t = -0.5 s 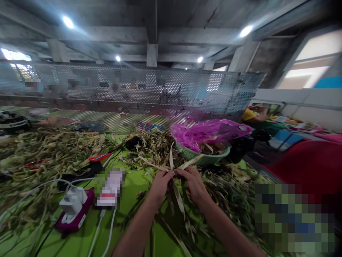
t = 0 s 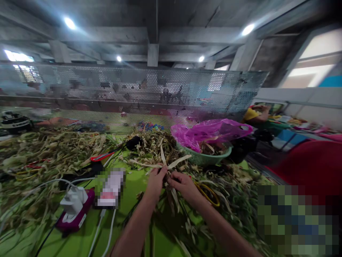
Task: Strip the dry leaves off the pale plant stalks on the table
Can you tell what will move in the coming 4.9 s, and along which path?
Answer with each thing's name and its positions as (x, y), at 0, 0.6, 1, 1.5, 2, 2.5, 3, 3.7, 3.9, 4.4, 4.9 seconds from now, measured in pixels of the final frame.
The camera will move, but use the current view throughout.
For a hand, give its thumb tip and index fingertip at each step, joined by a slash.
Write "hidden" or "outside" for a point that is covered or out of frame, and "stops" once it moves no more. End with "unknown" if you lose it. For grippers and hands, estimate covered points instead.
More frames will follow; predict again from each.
pale plant stalk with long dry leaves: (166, 170) (167, 170) (173, 172) (167, 169) (166, 168) (169, 171) (171, 180) (170, 171) (166, 169) (167, 170) (174, 171)
left hand: (167, 166)/(167, 170) (166, 166)/(168, 170) (172, 172)/(175, 173) (168, 168)/(170, 170) (167, 167)/(168, 170) (170, 169)/(170, 173) unknown
right hand: (167, 179)/(174, 185) (170, 181)/(176, 186) (176, 169)/(176, 175) (170, 175)/(172, 181) (170, 173)/(172, 181) (176, 168)/(176, 177) (173, 180)/(167, 174) (174, 175)/(171, 173) (175, 175)/(169, 173) (174, 174)/(171, 174) (177, 169)/(176, 170)

